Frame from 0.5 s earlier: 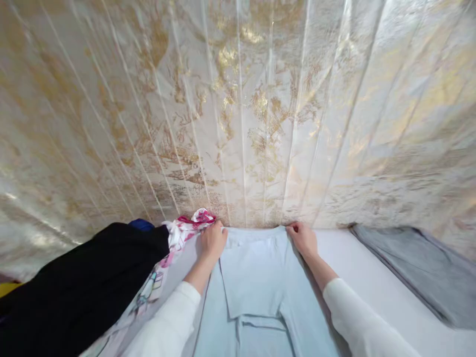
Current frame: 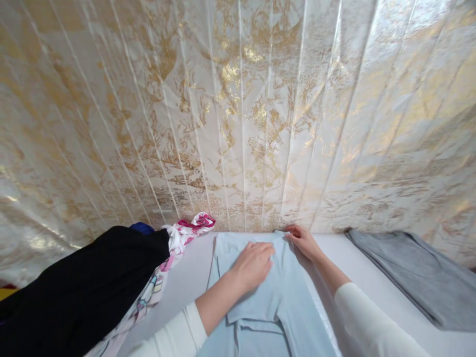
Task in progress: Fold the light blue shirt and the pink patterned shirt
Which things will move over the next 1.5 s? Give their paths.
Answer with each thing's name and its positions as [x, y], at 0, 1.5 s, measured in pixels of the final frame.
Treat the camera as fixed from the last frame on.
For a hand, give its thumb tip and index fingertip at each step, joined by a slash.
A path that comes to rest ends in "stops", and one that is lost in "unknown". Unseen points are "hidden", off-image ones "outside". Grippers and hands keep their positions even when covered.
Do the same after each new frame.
light blue shirt: [260, 302] [258, 353]
left hand: [270, 260]/[273, 253] [247, 308]/[245, 278]
right hand: [286, 233]/[285, 232] [267, 302]/[271, 273]

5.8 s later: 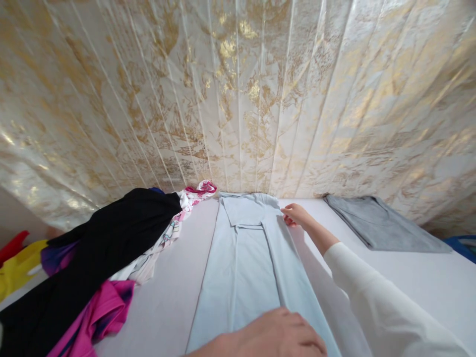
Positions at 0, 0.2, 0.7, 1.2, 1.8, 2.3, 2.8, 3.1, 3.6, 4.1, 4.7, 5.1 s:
light blue shirt: [257, 268] [255, 262] [253, 261] [252, 280] [250, 267] stops
left hand: outside [302, 352]/[311, 337] [287, 314]/[297, 287] [236, 286]/[240, 262] [235, 219]/[235, 209] [236, 249]/[244, 238] [275, 328]/[279, 313] [264, 278]/[269, 262] [269, 254]/[269, 234] [265, 254]/[266, 233] outside/[305, 337] [313, 323]/[304, 334]
right hand: [278, 213]/[280, 211] [276, 212]/[278, 211] [278, 203]/[280, 196] [270, 303]/[268, 264] [260, 225]/[266, 211] [274, 282]/[265, 277] [306, 344]/[286, 338] [315, 346]/[286, 335] unknown

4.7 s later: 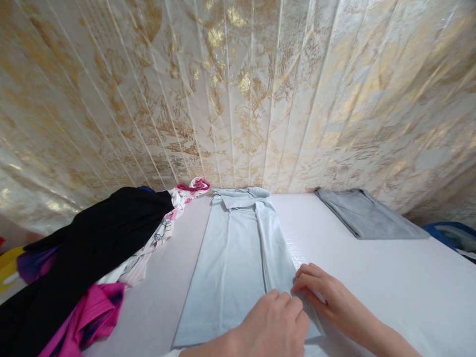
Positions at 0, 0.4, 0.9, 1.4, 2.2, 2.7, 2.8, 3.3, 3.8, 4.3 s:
left hand: [308, 345]/[298, 325] [305, 312]/[297, 323] unknown
right hand: [305, 289]/[297, 301] [287, 218]/[285, 216] [263, 194]/[263, 194] [265, 198]/[266, 194] [275, 239]/[271, 221] [276, 249]/[273, 225] [273, 252]/[267, 229] [275, 248]/[265, 232] [264, 254]/[259, 237] [267, 258]/[260, 242]

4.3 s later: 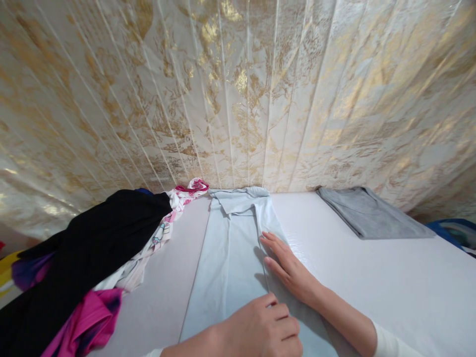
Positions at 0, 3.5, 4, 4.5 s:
right hand: [266, 260]/[259, 244] [261, 201]/[261, 204] unknown

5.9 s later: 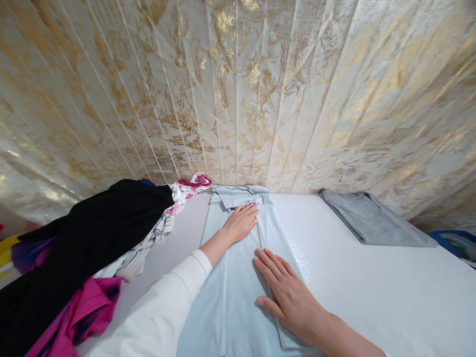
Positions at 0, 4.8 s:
right hand: [258, 296]/[253, 260] [297, 324]/[289, 331]

